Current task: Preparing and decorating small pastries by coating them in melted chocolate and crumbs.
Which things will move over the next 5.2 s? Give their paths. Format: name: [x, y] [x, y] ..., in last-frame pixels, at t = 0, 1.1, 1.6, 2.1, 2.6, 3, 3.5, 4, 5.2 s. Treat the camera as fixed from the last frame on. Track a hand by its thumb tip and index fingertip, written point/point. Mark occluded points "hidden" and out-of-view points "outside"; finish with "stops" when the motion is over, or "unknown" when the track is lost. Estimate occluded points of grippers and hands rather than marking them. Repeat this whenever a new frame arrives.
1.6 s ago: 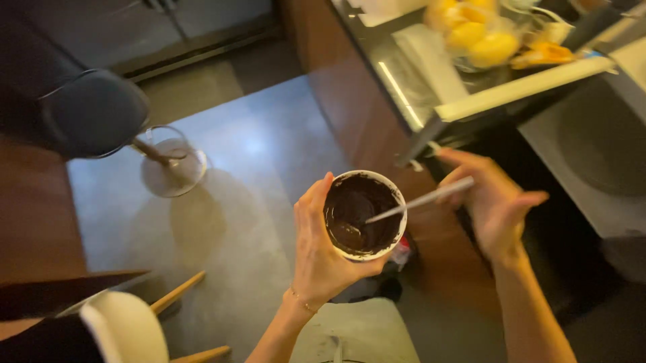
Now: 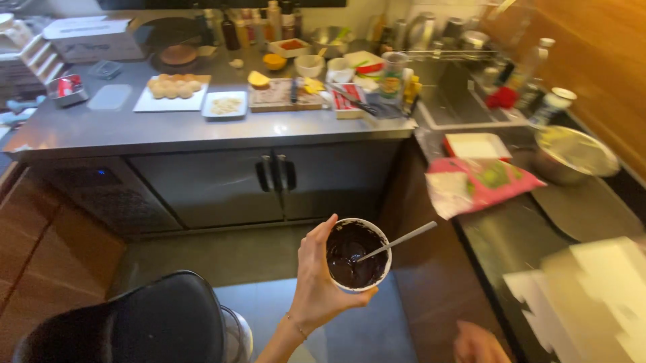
paper cup of melted chocolate: [357, 255] [262, 70] [264, 69] [265, 63] stops
long metal spoon: [397, 242] [270, 66] [269, 63] [275, 66] [277, 63] [277, 68] [275, 54] stops
small round pastry: [189, 78] [189, 78] [189, 78] [189, 78] [189, 78] [189, 78] [189, 78] [244, 89] [256, 57]
left hand: [371, 288]/[331, 216] [273, 83]/[251, 63] [269, 80]/[262, 65] [246, 75]/[243, 72] [219, 114]/[222, 116] [225, 104]/[224, 103] [196, 99]/[195, 97] [163, 104]/[165, 104] [252, 57]/[262, 63]
right hand: [454, 294]/[440, 284] [271, 64]/[271, 68] [270, 61]/[270, 65] [275, 63]/[275, 68] [278, 61]/[277, 65] [281, 63]/[281, 69] [252, 65]/[255, 62] [243, 93]/[242, 88] [252, 59]/[257, 46]

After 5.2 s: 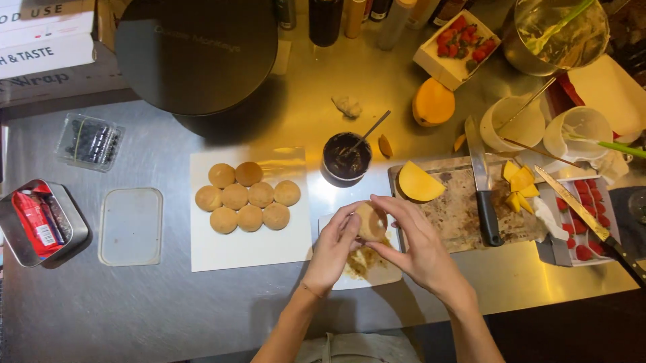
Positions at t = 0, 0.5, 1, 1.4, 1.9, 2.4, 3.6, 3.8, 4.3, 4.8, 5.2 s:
long metal spoon: [369, 132] [367, 116] [332, 103] [331, 122] [327, 123] [324, 123] [304, 185] stops
small round pastry: [369, 222] [403, 156] [364, 130] [348, 145] [345, 148] [345, 146] [390, 171] [393, 197] [299, 277] [265, 218] [263, 235]
left hand: [354, 216]/[368, 205] [381, 107]/[371, 90] [336, 105]/[334, 95] [334, 126]/[331, 113] [330, 126]/[326, 114] [328, 128]/[325, 115] [308, 254]/[304, 243] [279, 239]/[275, 228] [321, 281]/[296, 209] [289, 215]/[268, 167] [296, 222]/[268, 175]
right hand: [370, 246]/[373, 201] [400, 185]/[414, 145] [368, 154]/[370, 126] [360, 164]/[356, 147] [349, 156]/[354, 150] [351, 156]/[353, 146] [394, 184]/[389, 150] [400, 209]/[393, 169] [329, 257]/[310, 233] [358, 227]/[363, 212] [360, 232]/[356, 222]

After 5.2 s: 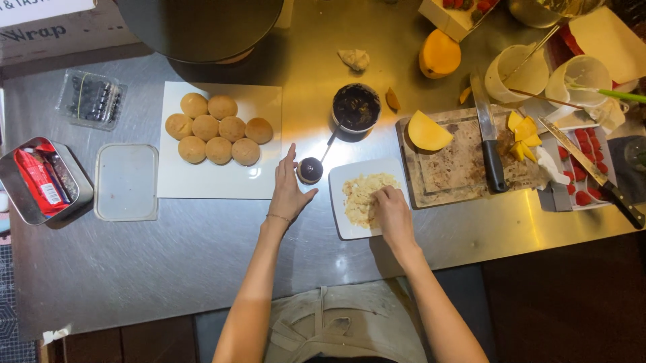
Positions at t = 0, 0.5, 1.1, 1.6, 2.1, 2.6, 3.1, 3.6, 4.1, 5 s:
left hand: [317, 192]/[292, 144] [302, 203]/[292, 182] [297, 189]/[297, 179] [298, 189]/[298, 179] [303, 205]/[304, 197] [301, 193]/[300, 185] [297, 197]/[296, 189] [293, 196]/[290, 178] [297, 192]/[298, 179] [295, 174]/[302, 167]
right hand: [379, 204]/[375, 194] [383, 202]/[385, 196] [315, 182]/[311, 175] [339, 172]/[333, 162] [365, 206]/[366, 199] [314, 194]/[311, 188] [316, 185]/[313, 175] [360, 221]/[364, 207] [326, 181]/[327, 175] [334, 177]/[334, 173]

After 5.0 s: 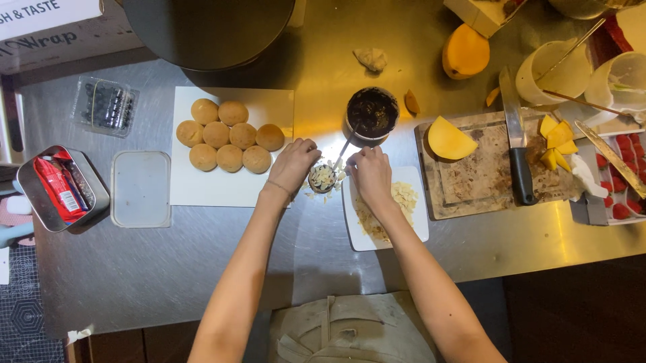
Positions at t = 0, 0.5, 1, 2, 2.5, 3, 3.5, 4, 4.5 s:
left hand: [309, 161]/[317, 154] [311, 156]/[317, 148] [318, 157]/[319, 145] [318, 158]/[321, 148] [302, 185]/[293, 170] [307, 201]/[304, 191] [319, 197]/[314, 193] [318, 202]/[310, 197] [334, 188]/[309, 149]
right hand: [350, 167]/[350, 163] [348, 174]/[348, 165] [348, 170]/[350, 168] [383, 186]/[381, 176] [399, 205]/[403, 198] [374, 209]/[376, 206] [338, 190]/[341, 185] [336, 191]/[343, 188] [408, 219]/[409, 204]

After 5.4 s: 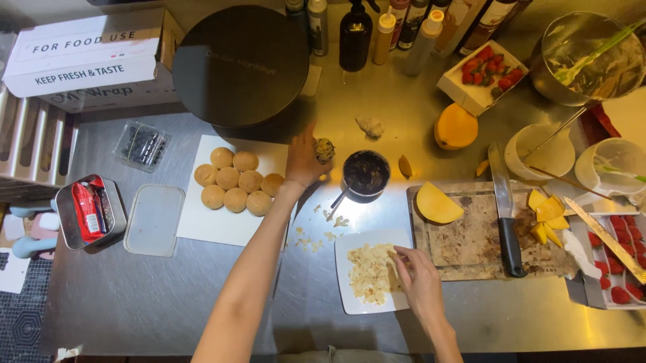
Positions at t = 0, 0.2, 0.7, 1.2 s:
small round pastry: [323, 150] [331, 144] [341, 136] [341, 136]
left hand: [329, 163]/[313, 120] [336, 156]/[322, 113] [309, 213]/[300, 195] [338, 233]/[324, 203]
right hand: [396, 260]/[398, 248] [397, 261]/[398, 249] [376, 232]/[377, 221] [335, 285]/[337, 264]

